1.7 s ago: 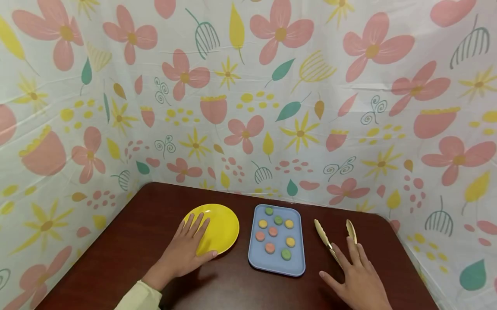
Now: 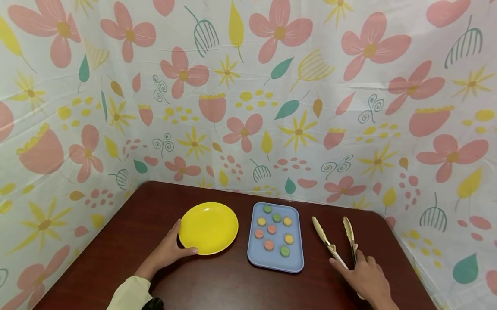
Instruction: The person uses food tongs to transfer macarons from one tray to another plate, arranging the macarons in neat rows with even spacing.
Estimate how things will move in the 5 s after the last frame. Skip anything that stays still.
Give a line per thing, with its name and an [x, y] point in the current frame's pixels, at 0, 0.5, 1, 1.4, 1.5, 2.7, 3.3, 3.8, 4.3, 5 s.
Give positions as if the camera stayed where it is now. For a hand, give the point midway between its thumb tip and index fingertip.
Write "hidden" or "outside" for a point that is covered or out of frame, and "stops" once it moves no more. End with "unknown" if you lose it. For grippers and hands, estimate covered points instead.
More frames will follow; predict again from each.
cream-tipped metal tongs: [342, 247] [342, 247] [347, 247] [351, 245] [351, 246] [329, 259] [322, 261] [319, 259] [298, 238] [252, 220]
green macaron: [285, 251] [285, 251] [285, 251] [285, 251] [285, 251] [285, 251] [285, 251] [283, 246] [263, 224] [223, 210]
right hand: [355, 256] [353, 260] [360, 257] [365, 253] [366, 253] [343, 265] [336, 270] [334, 267] [313, 243] [266, 225]

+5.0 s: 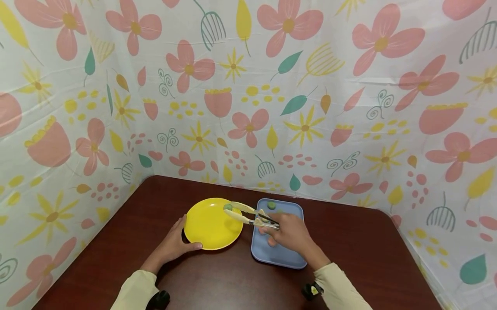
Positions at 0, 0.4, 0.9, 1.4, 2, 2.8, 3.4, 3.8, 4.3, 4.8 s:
cream-tipped metal tongs: [257, 217] [241, 213] [229, 214] [230, 215] [250, 211] [300, 226] [309, 250] [309, 254] [307, 254] [294, 235]
green macaron: [228, 207] [214, 205] [205, 206] stops
pink macaron: [272, 242] [272, 242] [272, 242] [272, 242] [272, 242] [272, 242] [272, 242] [272, 242] [272, 239] [261, 221]
right hand: [271, 222] [254, 218] [243, 218] [242, 220] [264, 216] [314, 232] [323, 257] [323, 262] [321, 261] [310, 241]

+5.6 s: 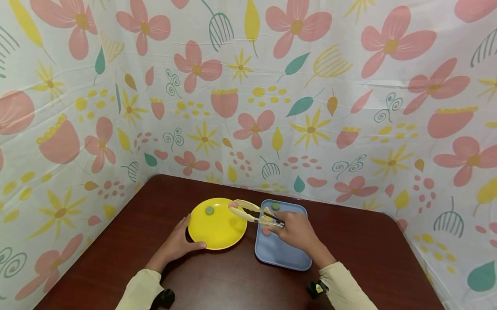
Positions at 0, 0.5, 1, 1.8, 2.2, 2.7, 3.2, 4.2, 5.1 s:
cream-tipped metal tongs: [264, 215] [248, 217] [244, 218] [280, 220] [310, 234] [327, 248] [329, 251] [327, 251] [298, 230]
pink macaron: [233, 205] [222, 208] stops
yellow macaron: [297, 236] [297, 236] [297, 236] [297, 236] [297, 236] [297, 236] [297, 236] [295, 235] [267, 214]
right hand: [277, 221] [262, 222] [258, 222] [294, 225] [322, 242] [340, 256] [344, 260] [341, 260] [312, 236]

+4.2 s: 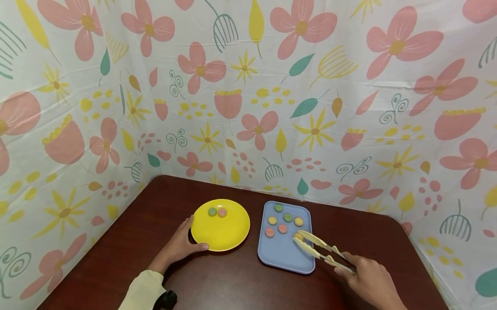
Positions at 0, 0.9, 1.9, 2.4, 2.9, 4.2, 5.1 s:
cream-tipped metal tongs: [331, 254] [302, 232] [261, 219] [259, 221] [276, 220] [302, 247] [299, 242]
yellow macaron: [298, 237] [270, 216] [235, 210] [234, 211] stops
right hand: [345, 263] [316, 239] [274, 224] [271, 226] [288, 226] [316, 254] [313, 249]

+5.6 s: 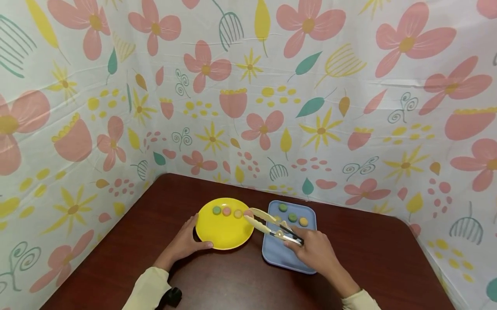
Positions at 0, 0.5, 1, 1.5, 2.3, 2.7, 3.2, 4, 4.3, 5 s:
cream-tipped metal tongs: [280, 228] [255, 224] [240, 224] [240, 226] [297, 219] [322, 230] [322, 241] [320, 241] [318, 238] [293, 225]
pink macaron: [248, 214] [225, 212] [215, 214] [215, 219] stops
pink macaron: hidden hidden [287, 228] [287, 228] [287, 228] [287, 228] [287, 228] [287, 227] [285, 223] [261, 212]
right hand: [294, 234] [268, 229] [256, 229] [255, 231] [310, 225] [336, 238] [336, 249] [332, 249] [331, 245] [308, 230]

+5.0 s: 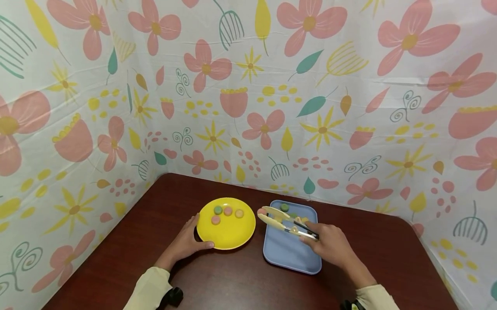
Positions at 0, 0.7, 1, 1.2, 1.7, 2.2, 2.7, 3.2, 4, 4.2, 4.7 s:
cream-tipped metal tongs: [294, 225] [263, 223] [256, 224] [255, 226] [259, 225] [279, 222] [303, 226] [307, 232] [307, 233] [307, 232] [294, 224]
pink macaron: [262, 212] [235, 215] [228, 217] [227, 218] stops
yellow macaron: [278, 219] [278, 219] [278, 219] [278, 219] [278, 219] [278, 219] [278, 219] [278, 219] [278, 218] [278, 215] [264, 209]
right hand: [309, 230] [278, 229] [271, 230] [269, 231] [273, 230] [292, 228] [319, 232] [321, 239] [322, 239] [321, 238] [308, 229]

